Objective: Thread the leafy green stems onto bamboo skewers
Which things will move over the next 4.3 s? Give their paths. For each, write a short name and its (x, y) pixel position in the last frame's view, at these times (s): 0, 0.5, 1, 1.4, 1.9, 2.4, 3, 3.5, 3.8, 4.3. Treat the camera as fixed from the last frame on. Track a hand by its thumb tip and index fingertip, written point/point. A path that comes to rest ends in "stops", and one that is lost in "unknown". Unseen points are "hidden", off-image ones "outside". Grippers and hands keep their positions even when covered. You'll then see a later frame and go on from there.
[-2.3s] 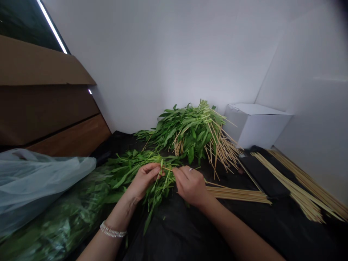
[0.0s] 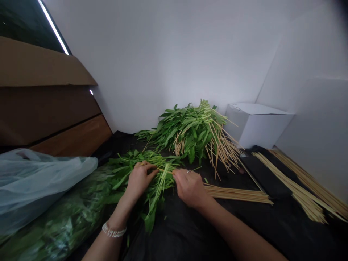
leafy green stem: (133, 173) (133, 172) (135, 177) (134, 177) (135, 177) (138, 179) (141, 181) (147, 185) (153, 182) (154, 189)
left hand: (158, 170)/(158, 169) (154, 165)/(156, 163) (160, 166)/(160, 162) (159, 164)/(158, 161) (159, 166)/(158, 163) (163, 169)/(161, 167) (165, 174)/(163, 170) (169, 178)/(167, 178) (151, 159)/(155, 163) (158, 172)/(158, 171)

